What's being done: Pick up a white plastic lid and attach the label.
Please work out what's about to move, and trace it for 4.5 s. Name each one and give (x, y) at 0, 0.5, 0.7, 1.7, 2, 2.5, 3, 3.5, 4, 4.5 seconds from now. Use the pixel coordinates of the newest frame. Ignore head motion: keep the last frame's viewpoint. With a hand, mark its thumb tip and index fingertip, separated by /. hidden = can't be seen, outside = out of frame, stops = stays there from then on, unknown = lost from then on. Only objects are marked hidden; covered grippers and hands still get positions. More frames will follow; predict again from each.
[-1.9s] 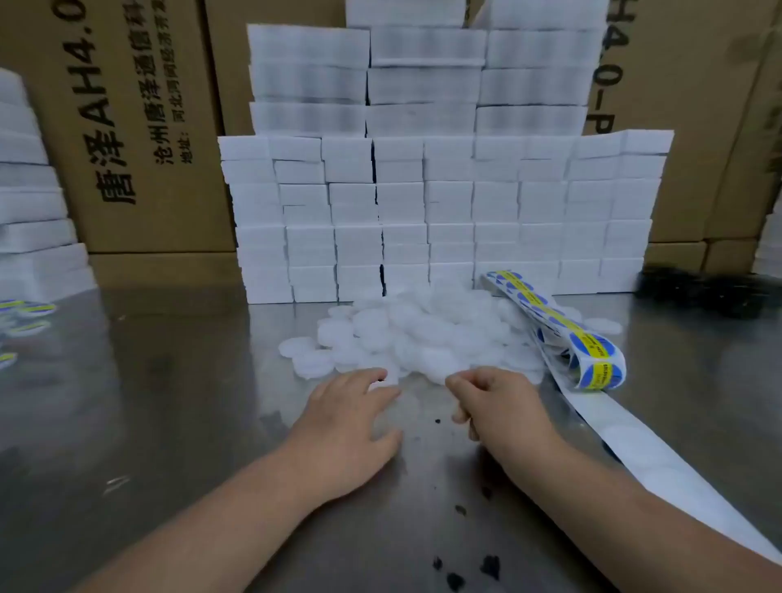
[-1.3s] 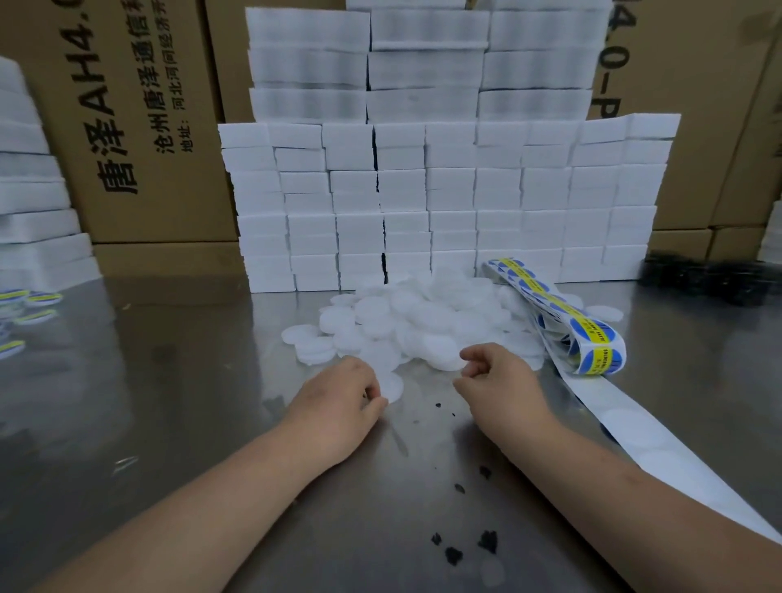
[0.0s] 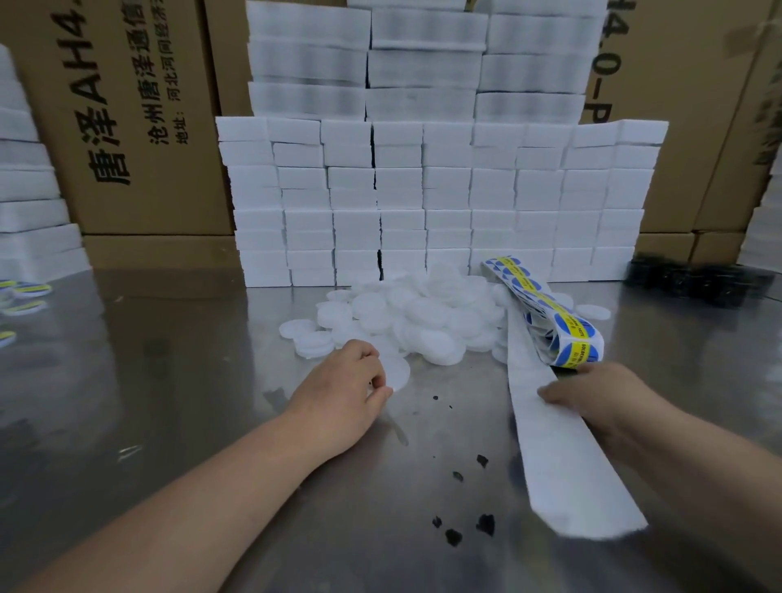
strip of blue and yellow labels: (544, 342) (527, 341) (512, 341) (511, 336) (504, 347) (519, 328) (515, 333) stops
white plastic lid: (389, 372) (397, 364) (402, 359) (389, 381) (388, 383) (386, 373) (398, 366) (417, 357) (425, 370) (426, 375)
round soldering paste label: hidden hidden hidden hidden hidden (475, 332) (454, 359) (455, 373) (460, 375) (454, 380)
round soldering paste label: hidden hidden hidden hidden hidden (479, 390) (476, 416) (471, 431) stops
left hand: (390, 382)/(381, 386) (397, 373)/(390, 384) (400, 372)/(392, 387) (366, 366)/(378, 350) (367, 365)/(378, 351) (362, 359)/(379, 345) (414, 364)/(424, 339) (431, 381)/(431, 348) (450, 395)/(446, 376) (462, 400)/(447, 385)
right hand: (536, 403)/(551, 393) (505, 365)/(503, 345) (493, 383)/(479, 362) (505, 429)/(454, 371) (477, 512)/(426, 436) (474, 381)/(471, 385) (474, 410)/(452, 394) (464, 420)/(433, 390) (456, 412)/(438, 404) (452, 409)/(441, 409)

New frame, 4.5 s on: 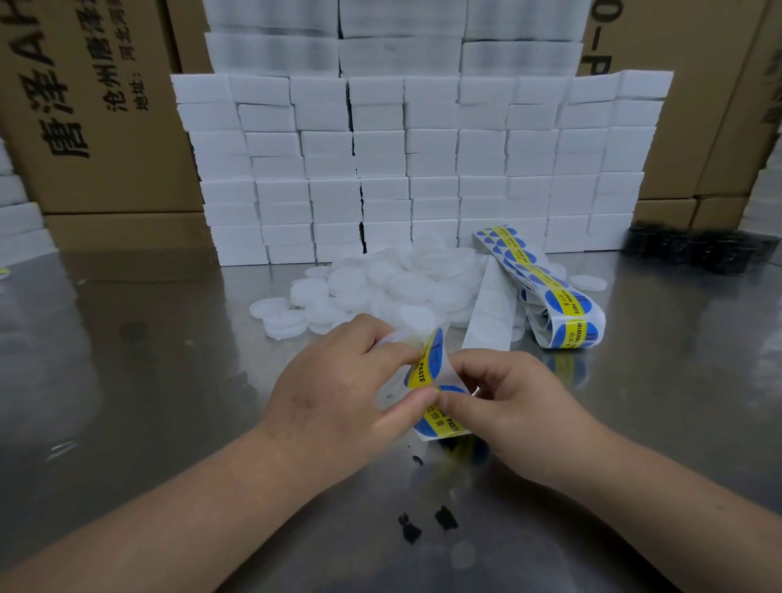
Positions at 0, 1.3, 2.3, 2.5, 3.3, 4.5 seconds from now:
strip of blue and yellow labels: (494, 306) (513, 312) (544, 329) stops
white plastic lid: (393, 355) (348, 357) (360, 370) (374, 379) (417, 422) (402, 377)
round soldering paste label: (426, 359) (397, 339) (391, 334) (403, 340) (442, 363) (430, 352)
round soldering paste label: (441, 413) (515, 383) hidden hidden hidden hidden
left hand: (432, 382)/(419, 365) (377, 329)/(384, 355) (372, 329)/(382, 360) (377, 332)/(385, 377) (422, 353)/(438, 393) (386, 370)/(419, 340)
right hand: (425, 392)/(411, 393) (519, 346)/(537, 359) (475, 369)/(526, 399) (476, 363)/(479, 373) (459, 364)/(445, 339) (442, 367)/(447, 321)

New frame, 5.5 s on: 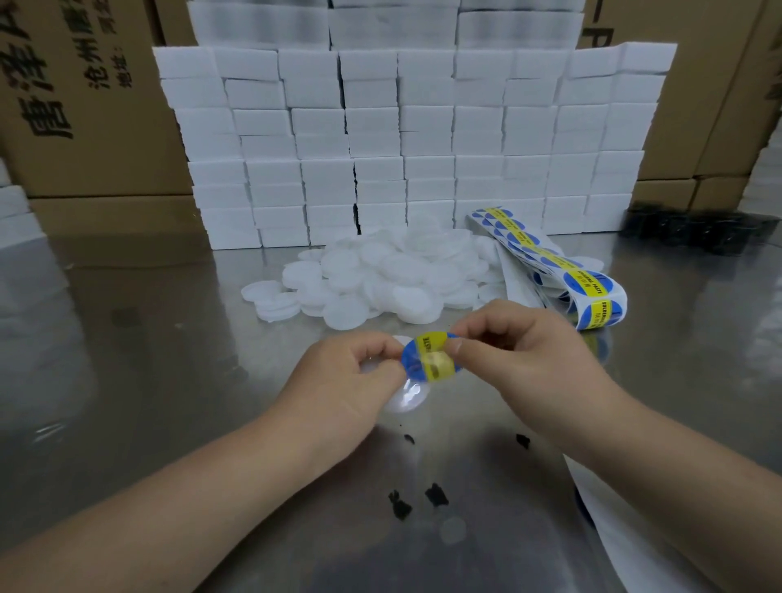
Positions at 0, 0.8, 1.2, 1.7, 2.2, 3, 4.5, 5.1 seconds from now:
white plastic lid: (401, 381) (388, 334) (388, 333) (385, 331) (384, 330) (384, 332) (419, 379) (423, 364)
round soldering paste label: (431, 356) (396, 324) (393, 326) (390, 329) (387, 329) (387, 331) (420, 378) (423, 360)
left hand: (408, 359)/(430, 369) (386, 344)/(397, 295) (372, 316)/(387, 286) (377, 308)/(378, 280) (374, 311)/(374, 280) (376, 311)/(378, 281) (420, 329)/(436, 348) (391, 326)/(406, 351)
right hand: (437, 341)/(439, 353) (434, 356)/(396, 320) (433, 358)/(397, 320) (439, 365)/(393, 329) (436, 370)/(390, 331) (434, 372)/(386, 331) (415, 340)/(439, 375) (442, 311)/(433, 357)

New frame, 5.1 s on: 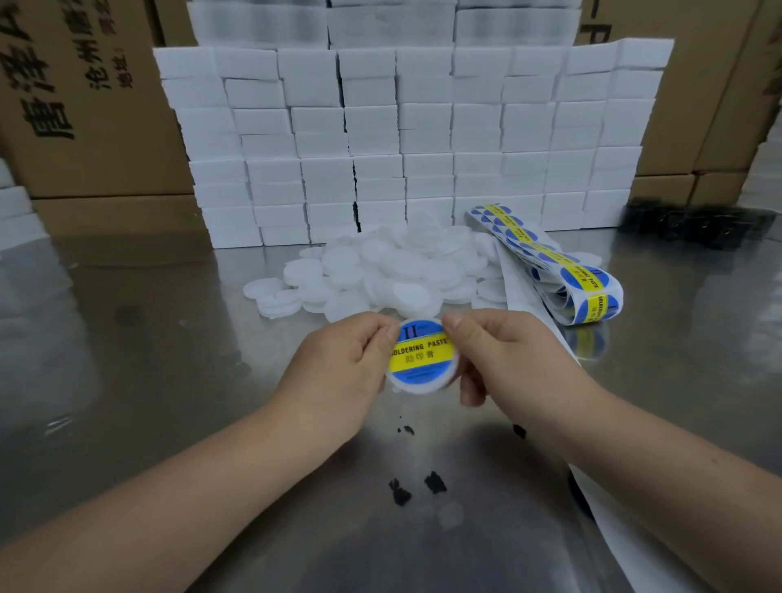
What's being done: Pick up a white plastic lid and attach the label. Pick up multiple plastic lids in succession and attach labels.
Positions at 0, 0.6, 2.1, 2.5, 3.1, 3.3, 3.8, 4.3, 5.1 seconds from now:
strip of blue and yellow labels: (535, 297) (535, 297) (527, 288) (521, 297) (509, 289) (508, 277) (481, 250) (474, 264) (479, 268)
white plastic lid: (422, 357) (414, 408) stops
round soldering paste label: (422, 352) (415, 402) stops
white plastic lid: hidden hidden (470, 379) (477, 391) (474, 384) (453, 360) (395, 329) (401, 337) (399, 340)
round soldering paste label: hidden hidden hidden (550, 413) (515, 388) (499, 355) (418, 295) (423, 305) (422, 322)
left hand: (390, 320)/(405, 345) (349, 329)/(365, 325) (483, 386)/(487, 359) (528, 406)/(516, 363) (563, 444)/(508, 337) (530, 399)/(473, 299) (449, 304)/(427, 260) (433, 324)/(435, 308) (445, 330)/(435, 315)
right hand: (440, 305)/(432, 350) (516, 270)/(522, 309) (520, 323)/(508, 320) (517, 301)/(499, 301) (507, 280)/(472, 277) (512, 276)/(487, 264) (435, 342)/(417, 325) (438, 343)/(422, 329) (427, 338)/(421, 346)

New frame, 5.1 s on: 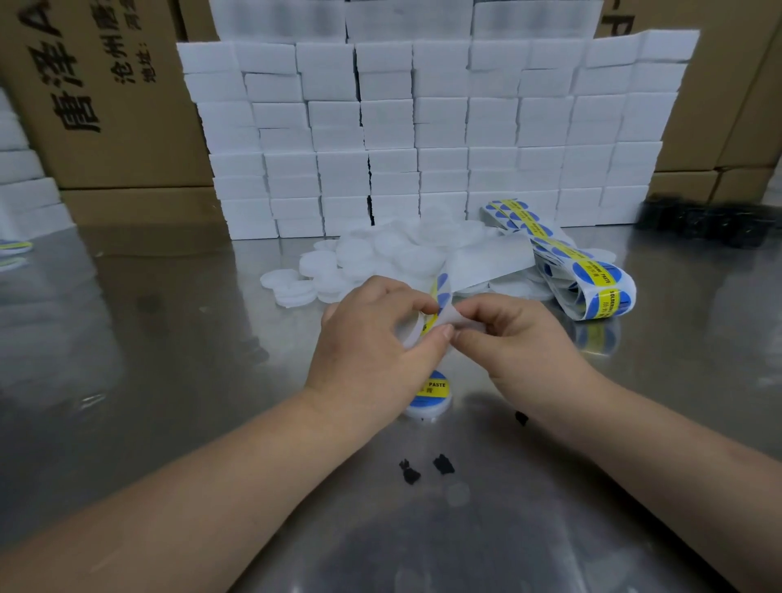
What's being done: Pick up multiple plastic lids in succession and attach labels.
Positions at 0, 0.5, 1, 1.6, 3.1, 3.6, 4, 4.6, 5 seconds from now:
strip of blue and yellow labels: (491, 259) (479, 247) (483, 262) (478, 260) (496, 257) (482, 271) stops
white plastic lid: (412, 329) (392, 318) (403, 326) (370, 309) (378, 299) (404, 287) (405, 307) (410, 315) (412, 316)
round soldering paste label: (434, 312) (415, 290) (426, 309) hidden (459, 287) (414, 302) (416, 309) (415, 316) (415, 317)
left hand: (457, 320)/(447, 305) (416, 303)/(424, 295) (445, 314)/(445, 303) (388, 291)/(400, 302) (423, 288)/(404, 277) (386, 249)/(414, 236) (396, 271)/(424, 266) (424, 292)/(429, 274) (421, 290)/(430, 273)
right hand: (439, 328)/(433, 334) (408, 316)/(413, 332) (425, 319)/(423, 330) (443, 313)/(461, 338) (473, 277)/(491, 307) (431, 293)/(420, 310) (433, 294)/(422, 313) (431, 300)/(426, 323) (431, 299)/(426, 329)

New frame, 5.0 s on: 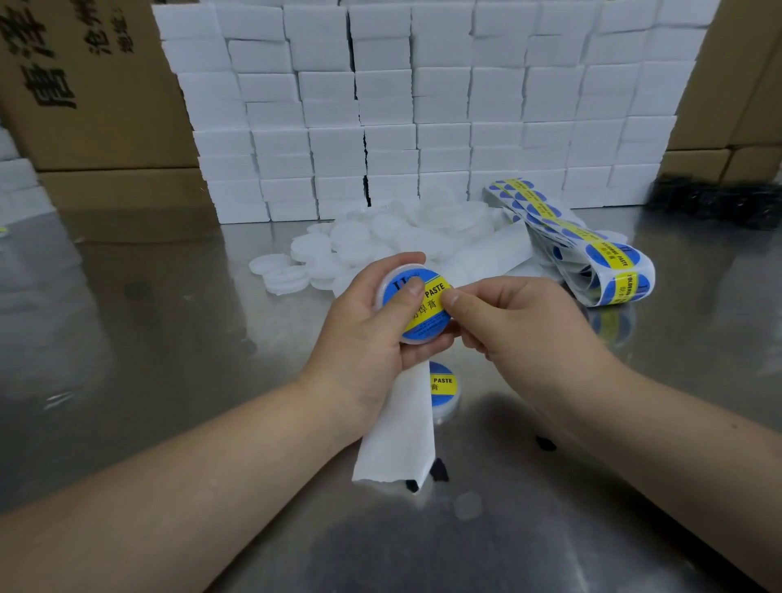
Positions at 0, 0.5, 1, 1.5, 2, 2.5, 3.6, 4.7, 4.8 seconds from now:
white plastic lid: (413, 303) (414, 304) (414, 302) (413, 293) (410, 292) (373, 296) (418, 376) stops
round soldering paste label: (417, 304) (417, 305) (419, 305) (416, 296) (414, 292) (371, 291) (418, 371) stops
left hand: (424, 274)/(433, 255) (425, 275)/(435, 254) (428, 276)/(439, 251) (423, 264)/(421, 248) (401, 241)/(422, 244) (356, 266)/(377, 270) (396, 301)/(402, 292) (409, 263)/(412, 248) (411, 261)/(410, 250)
right hand: (435, 284)/(429, 318) (436, 283)/(437, 323) (432, 285)/(435, 320) (432, 273)/(450, 308) (434, 285)/(436, 320) (426, 298)/(429, 298) (474, 259)/(468, 274) (465, 261)/(453, 287) (465, 260)/(452, 287)

